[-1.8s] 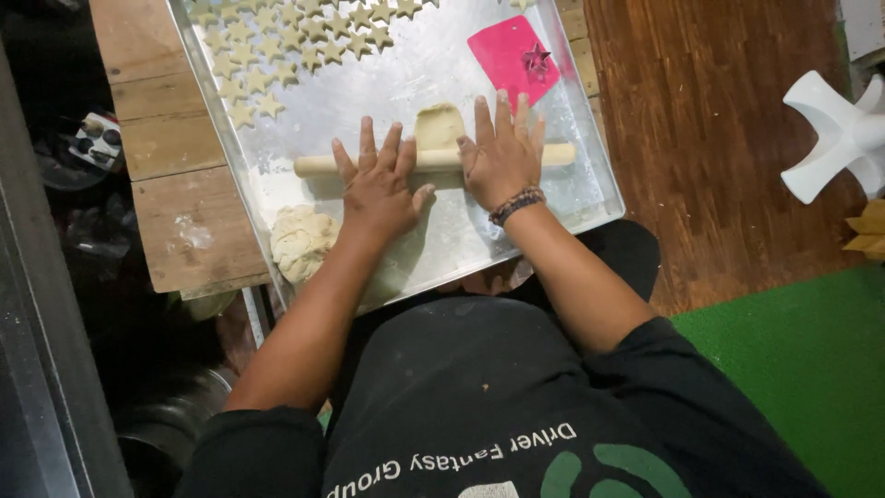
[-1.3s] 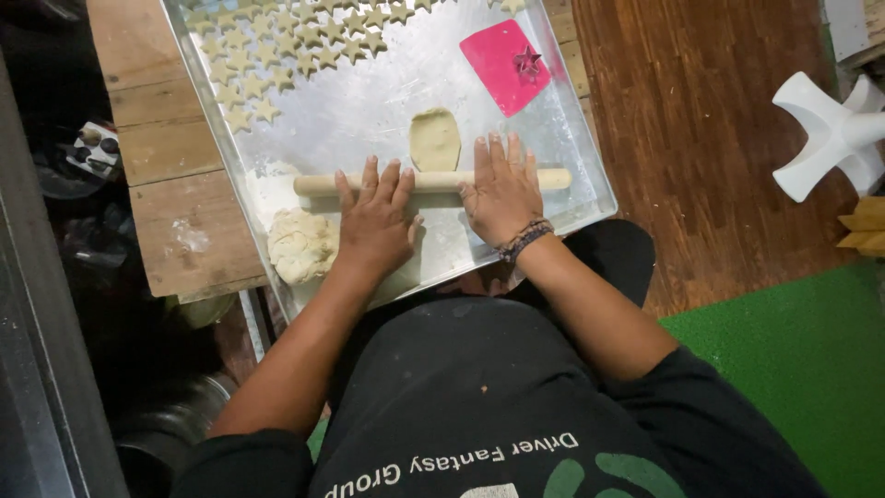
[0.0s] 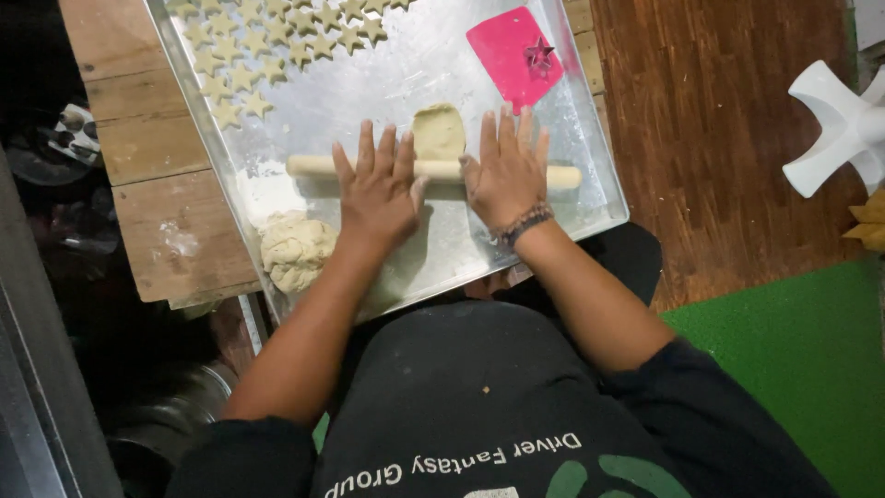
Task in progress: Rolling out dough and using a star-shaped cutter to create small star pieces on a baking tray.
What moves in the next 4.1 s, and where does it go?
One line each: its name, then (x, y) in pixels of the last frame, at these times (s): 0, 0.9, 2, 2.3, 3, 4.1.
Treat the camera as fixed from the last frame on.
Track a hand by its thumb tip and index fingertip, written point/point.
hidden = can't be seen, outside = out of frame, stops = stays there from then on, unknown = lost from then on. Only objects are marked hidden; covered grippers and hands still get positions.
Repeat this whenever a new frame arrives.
wooden rolling pin: (434, 172) (436, 157) (433, 127) (432, 127) (430, 116) (429, 100)
left hand: (428, 178)/(408, 131) (425, 148)/(413, 105) (421, 84)/(401, 40) (422, 92)/(401, 44) (416, 65)/(394, 19) (410, 31)/outside
right hand: (465, 154)/(489, 113) (462, 123)/(485, 80) (464, 65)/(484, 28) (463, 69)/(480, 31) (468, 35)/(490, 14) (471, 4)/outside

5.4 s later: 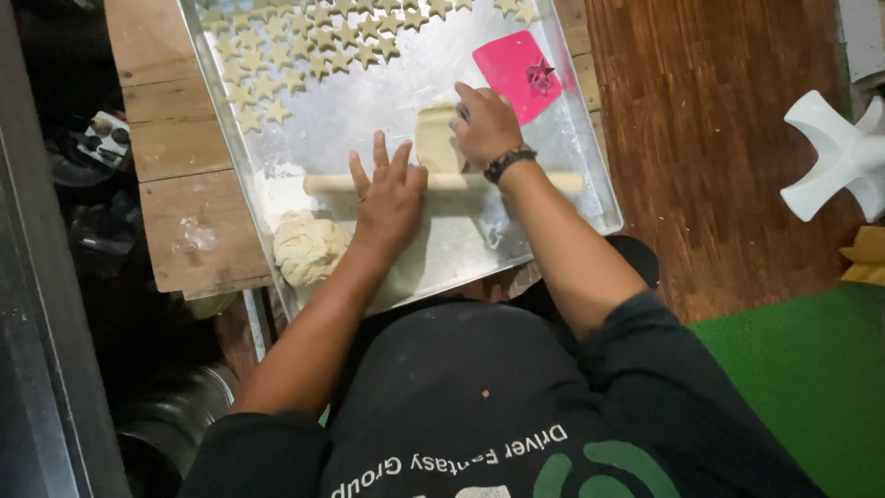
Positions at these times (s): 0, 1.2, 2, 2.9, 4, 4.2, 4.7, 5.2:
wooden rolling pin: (444, 183) (448, 199) (448, 175) (449, 172) (450, 169) (448, 163) (447, 141) (445, 155)
flattened piece of dough: (440, 140) (451, 177) stops
left hand: (415, 183)/(419, 176) (429, 203)/(426, 195) (431, 123)/(411, 86) (432, 122)/(412, 84) (433, 131)/(409, 97) (431, 120)/(407, 85) (419, 68)/(392, 40) (431, 113)/(405, 78)
right hand: (452, 123)/(458, 89) (482, 167)/(496, 146) (485, 125)/(495, 100) (489, 116)/(500, 95) (477, 122)/(493, 105) (474, 115)/(494, 87) (480, 63)/(507, 42) (477, 100)/(500, 74)

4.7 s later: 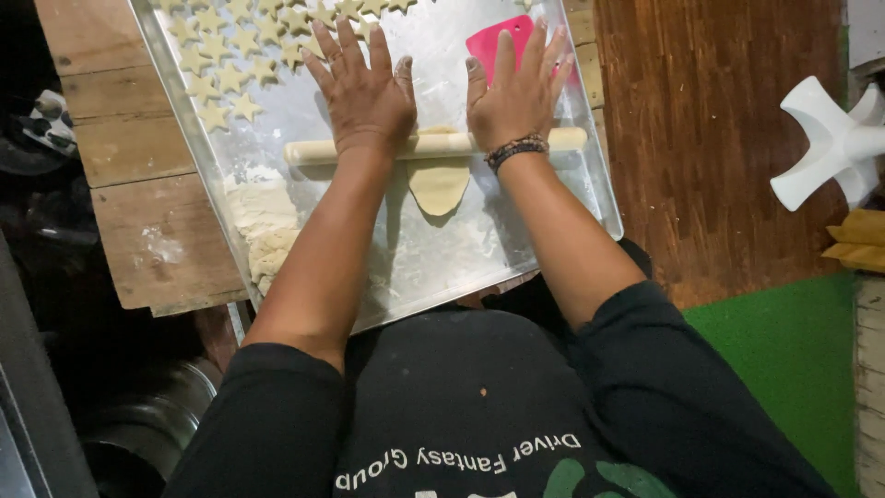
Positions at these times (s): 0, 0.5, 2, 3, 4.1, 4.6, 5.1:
wooden rolling pin: (437, 145) (435, 164) (431, 126) (428, 118) (428, 158) (424, 136) (420, 130)
left hand: (405, 63)/(374, 29) (419, 117)/(390, 74) (394, 32)/(366, 3) (389, 17)/outside (403, 122)/(376, 86) (395, 71)/(365, 38) (397, 62)/(362, 19)
right hand: (475, 61)/(505, 35) (471, 106)/(496, 72) (481, 34)/(505, 13) (486, 26)/(499, 10) (476, 114)/(483, 82) (437, 108)/(474, 55) (431, 103)/(475, 42)

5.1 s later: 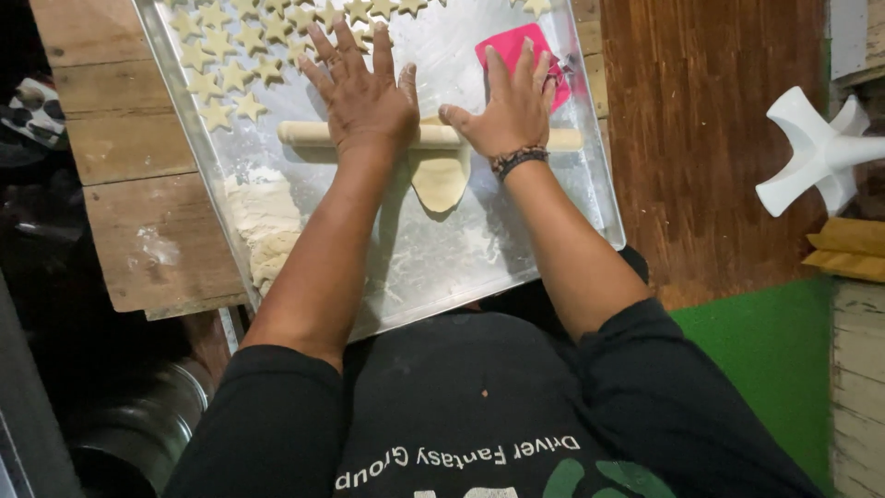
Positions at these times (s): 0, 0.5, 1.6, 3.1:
wooden rolling pin: (430, 137) (433, 160) (431, 128) (436, 170)
left hand: (410, 69)/(375, 23) (416, 124)/(389, 77) (403, 55)/(369, 12) (417, 152)/(391, 112)
right hand: (442, 110)/(487, 50) (473, 135)/(482, 99) (454, 60)/(478, 26) (465, 153)/(482, 113)

